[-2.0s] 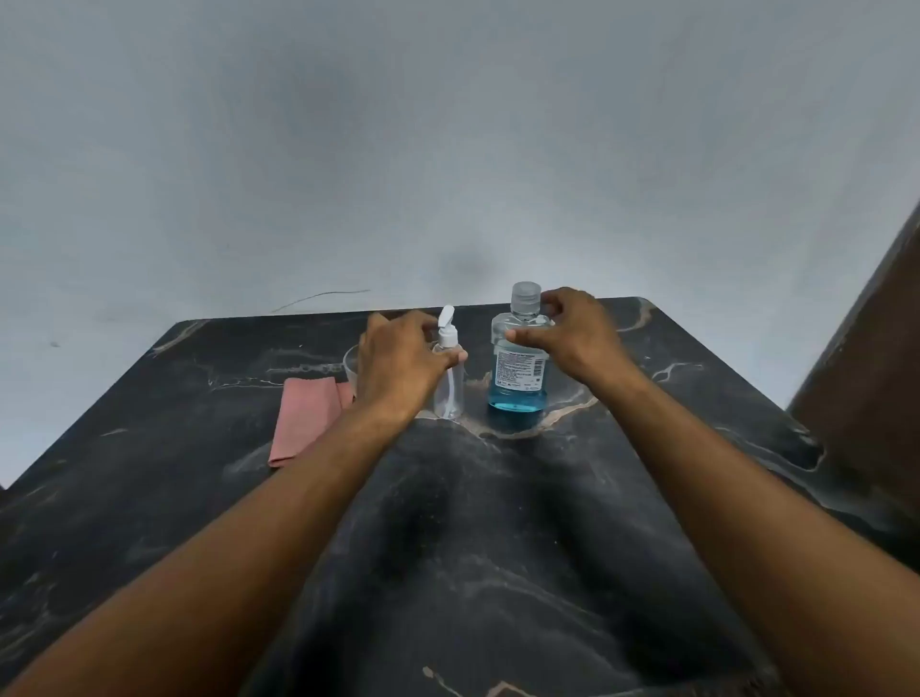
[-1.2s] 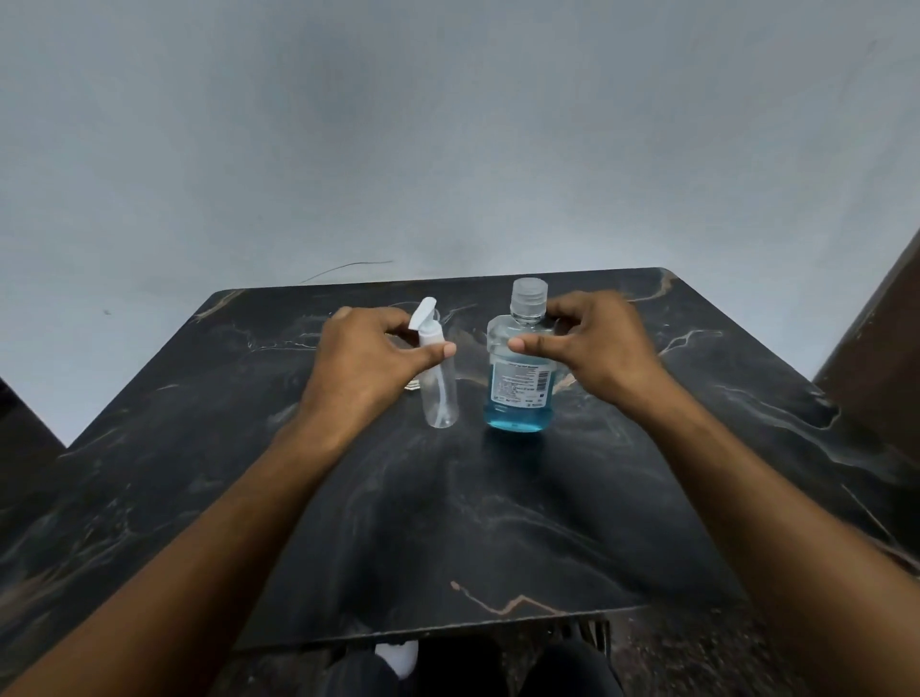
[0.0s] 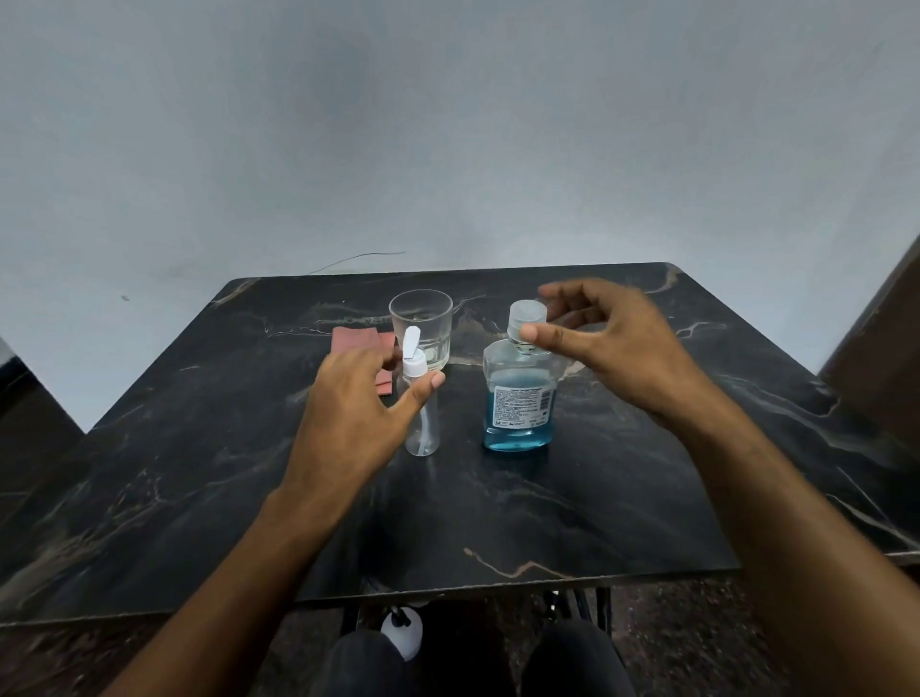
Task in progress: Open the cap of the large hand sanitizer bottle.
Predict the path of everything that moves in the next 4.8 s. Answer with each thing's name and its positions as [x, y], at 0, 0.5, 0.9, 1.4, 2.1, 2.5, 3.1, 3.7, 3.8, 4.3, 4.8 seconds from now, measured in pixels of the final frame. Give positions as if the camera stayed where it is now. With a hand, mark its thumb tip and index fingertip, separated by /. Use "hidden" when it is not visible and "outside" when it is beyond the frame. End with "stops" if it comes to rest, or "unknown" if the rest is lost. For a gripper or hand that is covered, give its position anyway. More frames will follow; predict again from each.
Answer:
left hand: [441, 373]/[413, 357] [555, 408]/[475, 321] [539, 359]/[515, 341] [538, 362]/[513, 333] [538, 356]/[512, 332] [536, 361]/[514, 334] [537, 364]/[514, 341] [532, 367]/[514, 333] [530, 359]/[512, 330] [578, 358]/[521, 317] [569, 361]/[524, 322]
right hand: [526, 326]/[539, 292] [490, 305]/[526, 310] [493, 313]/[528, 318] [508, 319]/[509, 317] [491, 321]/[555, 323] [494, 320]/[557, 324] [503, 298]/[548, 316] [502, 304]/[548, 315] [497, 300]/[544, 318] [490, 302]/[527, 310] [492, 311]/[537, 319]

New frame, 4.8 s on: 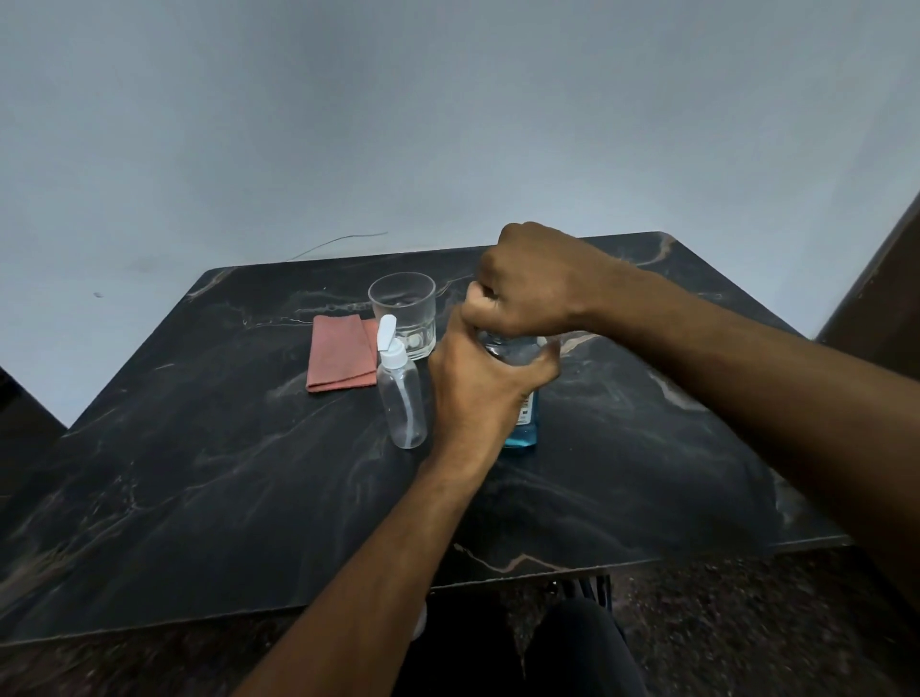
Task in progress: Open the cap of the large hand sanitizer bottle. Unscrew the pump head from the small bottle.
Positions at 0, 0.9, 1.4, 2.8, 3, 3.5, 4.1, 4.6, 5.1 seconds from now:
large bottle of blue sanitizer: [517, 394] [518, 380] [505, 377] stops
translucent bottle cap: hidden [515, 253] [578, 325] [565, 413] stops
small clear bottle: [402, 405] [402, 405] [402, 405] [391, 428] [378, 427] [373, 441] [356, 421] [363, 417] [351, 416]
white pump head: [391, 345] [391, 345] [391, 345] [381, 355] [362, 349] [353, 341] [326, 336] [337, 335] [325, 268]
left hand: [557, 344]/[508, 305] [571, 348]/[491, 315] [521, 401]/[446, 325] [412, 412]/[377, 394] [406, 413]/[369, 393] [403, 419]/[378, 403] [386, 402]/[361, 388] [385, 400]/[365, 384] [377, 407]/[362, 394]
right hand: [472, 294]/[521, 301] [493, 270]/[502, 247] [567, 343]/[577, 302] [362, 388]/[400, 366] [325, 360]/[377, 363] [333, 359]/[380, 365] [340, 348]/[343, 323] [325, 355]/[353, 338] [330, 280]/[342, 265]

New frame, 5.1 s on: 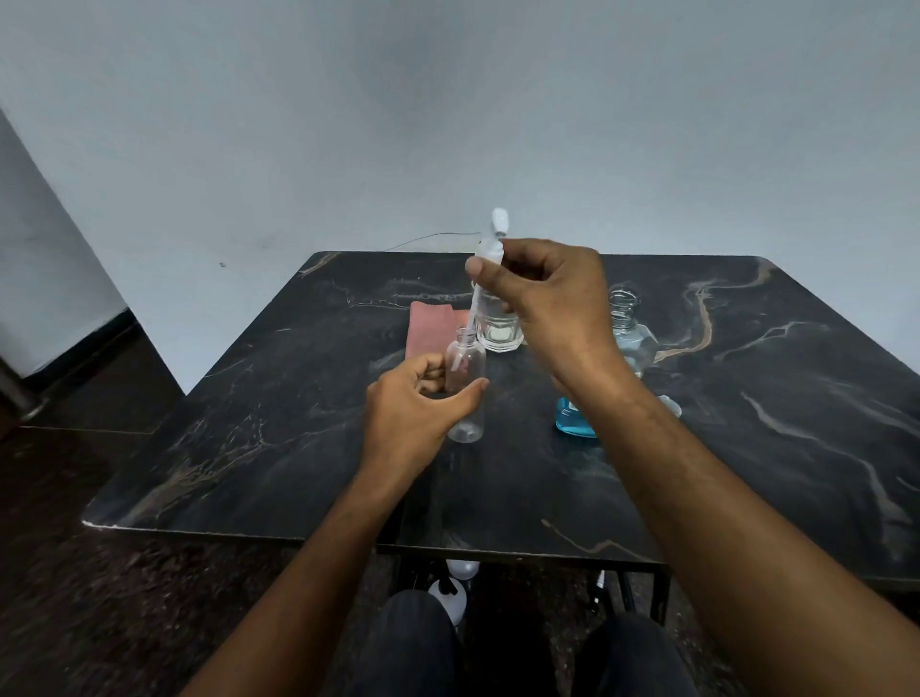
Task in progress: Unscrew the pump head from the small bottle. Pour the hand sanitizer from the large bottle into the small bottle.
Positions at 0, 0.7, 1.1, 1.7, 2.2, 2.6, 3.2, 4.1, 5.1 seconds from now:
large bottle of blue sanitizer: [618, 369] [618, 369] [618, 369] [618, 369] [618, 369] [607, 373] [635, 326] [641, 319] [643, 317]
small clear bottle: [464, 387] [411, 372] [396, 367] [404, 364] [491, 370] [515, 368] [535, 364] stops
white pump head: [492, 247] [455, 274] [446, 369] [428, 395] stops
left hand: [484, 383]/[470, 370] [433, 370]/[406, 343] [418, 366]/[386, 337] [423, 361]/[397, 334] [506, 373]/[487, 340] [539, 372]/[516, 337] [559, 373]/[534, 328] [555, 376]/[524, 330] [557, 382]/[531, 335]
right hand: [472, 262]/[480, 251] [455, 286]/[455, 282] [455, 371]/[453, 364] [483, 350]/[473, 323] [583, 338]/[653, 260] [591, 384]/[599, 340] [608, 352]/[625, 299] [620, 345]/[629, 293] [628, 341]/[628, 293]

